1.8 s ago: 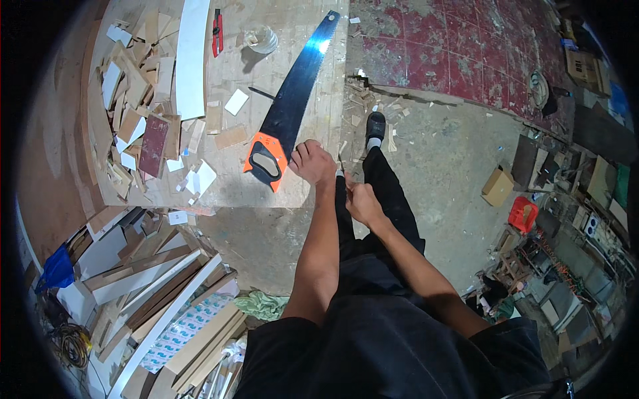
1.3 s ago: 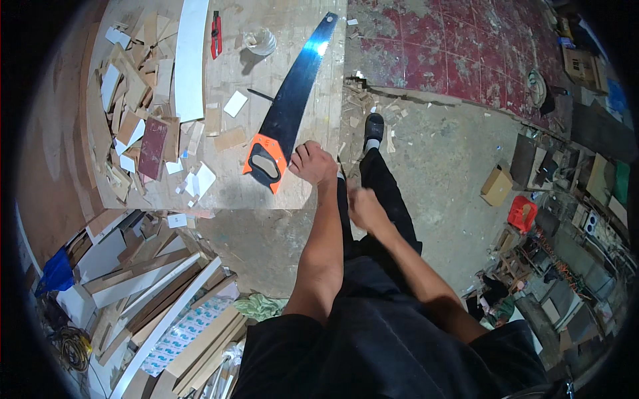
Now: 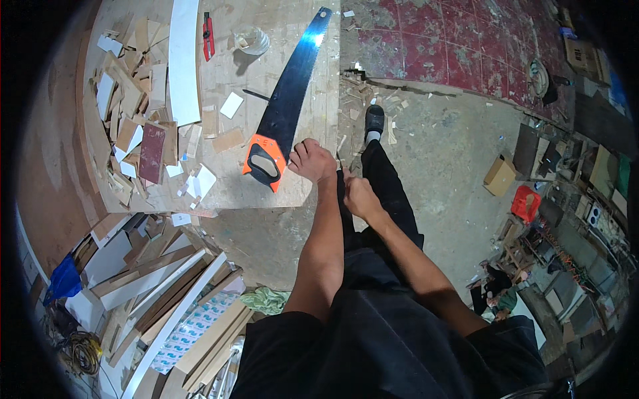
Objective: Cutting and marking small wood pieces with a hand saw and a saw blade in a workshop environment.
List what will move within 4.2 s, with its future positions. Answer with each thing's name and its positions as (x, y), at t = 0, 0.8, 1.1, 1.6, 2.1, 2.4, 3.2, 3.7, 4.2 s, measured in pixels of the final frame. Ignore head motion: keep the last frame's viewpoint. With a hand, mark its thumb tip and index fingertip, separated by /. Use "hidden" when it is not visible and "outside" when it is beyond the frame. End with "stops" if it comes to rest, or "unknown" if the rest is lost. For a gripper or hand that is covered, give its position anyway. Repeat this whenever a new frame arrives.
thin saw blade with black grip: (341, 167) (336, 173) (336, 174) (336, 167) (334, 175) (333, 179) (332, 181) (334, 167) (332, 177)
right hand: (348, 195)/(343, 174) (343, 198)/(340, 181) (343, 198)/(343, 197) (341, 192)/(340, 190) (337, 191)/(337, 190) (336, 195)/(338, 195) (339, 202)/(337, 205) (337, 190)/(337, 194) (334, 191)/(334, 193)

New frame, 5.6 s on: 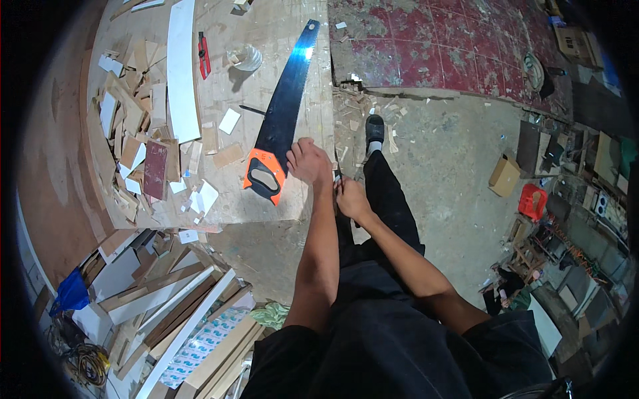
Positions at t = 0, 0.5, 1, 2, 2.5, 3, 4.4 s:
thin saw blade with black grip: (337, 170) (342, 149) (339, 112) (339, 122) (337, 121) (337, 117) (335, 107)
left hand: (312, 144)/(311, 141) (326, 112)/(326, 107) (319, 83)/(316, 77) (318, 93)/(316, 80) (324, 87)/(324, 73) (316, 88)/(314, 75) (316, 88)/(315, 77)
right hand: (340, 183)/(340, 185) (340, 157)/(342, 159) (334, 127)/(337, 130) (341, 141)/(341, 142) (340, 143)/(340, 142) (336, 137)/(338, 138) (332, 133)/(334, 137)

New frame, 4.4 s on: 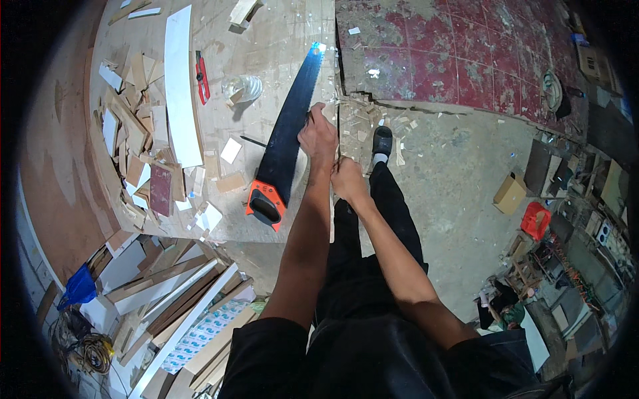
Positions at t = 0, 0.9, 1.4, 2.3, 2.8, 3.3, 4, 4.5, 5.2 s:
thin saw blade with black grip: (338, 138) (340, 151) (337, 153) (339, 159) (340, 142) (338, 145) (338, 144) (339, 140) (338, 146)
left hand: (320, 117)/(319, 105) (314, 118)/(314, 109) (312, 118)/(312, 109) (314, 118)/(315, 109) (316, 117)/(316, 108) (311, 123)/(309, 114) (316, 120)/(315, 113) stops
right hand: (333, 165)/(336, 168) (341, 173)/(345, 171) (341, 176)/(343, 173) (340, 178)/(341, 183) (339, 161)/(341, 164) (339, 161)/(346, 164) (338, 171)/(348, 159) (338, 178)/(345, 149) (336, 181)/(343, 157)

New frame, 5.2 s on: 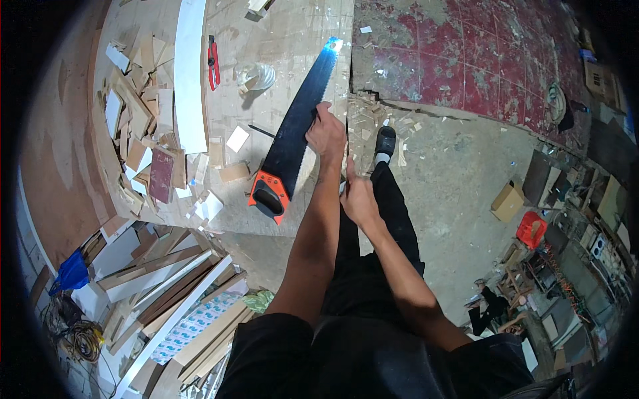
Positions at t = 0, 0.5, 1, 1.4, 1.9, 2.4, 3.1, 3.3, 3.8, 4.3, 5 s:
thin saw blade with black grip: (347, 142) (347, 139) (347, 137) (349, 140) (347, 150) (349, 149) (352, 139) (338, 146) (328, 260) (340, 356) (407, 200)
small plywood piece: (310, 160) (309, 160) (309, 160) (310, 160) (309, 162) (310, 160) (340, 150) (343, 178) (325, 300) (333, 337) (358, 306)
left hand: (326, 111)/(325, 102) (326, 111)/(327, 104) (326, 111)/(327, 103) (326, 111)/(326, 104) (327, 111)/(328, 104) (332, 111)/(334, 103) (343, 149)/(340, 142) (344, 181)/(336, 170) (321, 309)/(311, 295) (339, 343)/(329, 325) (356, 313)/(352, 336)
right hand: (343, 177)/(351, 153) (345, 182)/(352, 153) (345, 186)/(350, 156) (343, 184)/(349, 157) (350, 192)/(352, 165) (344, 195)/(351, 170) (358, 182)/(353, 182) (370, 206)/(366, 205) (351, 301)/(350, 280) (347, 347)/(349, 327) (382, 298)/(367, 274)

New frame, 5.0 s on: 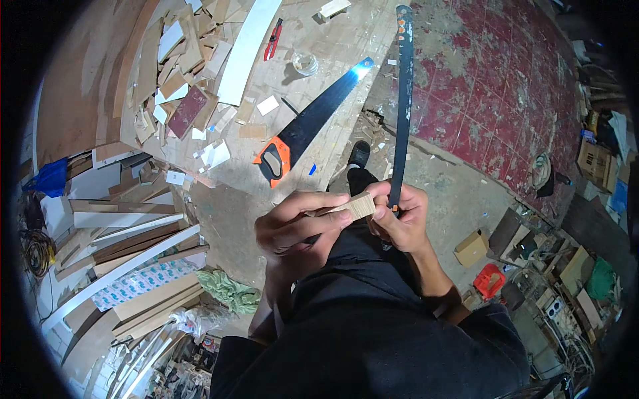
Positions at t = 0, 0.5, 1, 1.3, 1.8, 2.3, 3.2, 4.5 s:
hand saw with orange handle: (312, 120) (312, 120) (312, 120) (312, 120) (319, 120) (352, 145) (372, 145) (365, 144)
thin saw blade with black grip: (404, 108) (350, 120) (299, 106) (308, 87) stops
small plywood piece: (351, 208) (199, 268) (203, 238) (205, 225) (209, 210) (222, 216) (349, 133) (353, 136)
left hand: (347, 217)/(348, 216) (200, 248)/(228, 231) (137, 394)/(141, 395) (128, 321)/(134, 328) (206, 216)/(205, 205) (211, 213)/(217, 209) (353, 135)/(349, 129) (355, 136)/(350, 130)
right hand: (369, 209)/(360, 193) (347, 149)/(333, 155) (303, 104)/(305, 114) (293, 115)/(306, 110) (270, 166)/(282, 153) (338, 187)/(339, 189) (377, 177)/(371, 189) (366, 176)/(363, 184)

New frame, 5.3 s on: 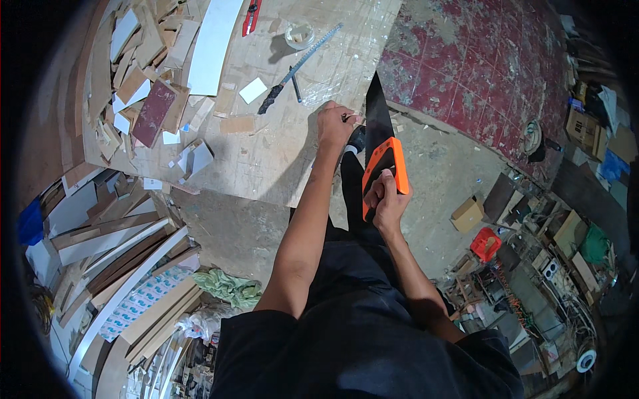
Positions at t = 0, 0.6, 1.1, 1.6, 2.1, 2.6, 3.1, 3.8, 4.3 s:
hand saw with orange handle: (378, 129) (378, 129) (379, 128) (379, 129) (377, 129) (379, 123) (380, 113) (370, 124) (371, 131)
left hand: (358, 117)/(351, 111) (357, 119)/(351, 113) (358, 118)/(352, 112) (359, 117)/(352, 111) (360, 117)/(351, 110) (357, 118)/(351, 114) (354, 116)/(351, 112) (348, 89)/(346, 83) (354, 92)/(354, 87)
right hand: (386, 169)/(384, 183) (386, 169)/(383, 182) (384, 169)/(383, 182) (386, 171)/(384, 184) (385, 169)/(384, 182) (389, 158)/(388, 170) (394, 141)/(394, 155) (362, 161)/(364, 168) (365, 172)/(364, 180)

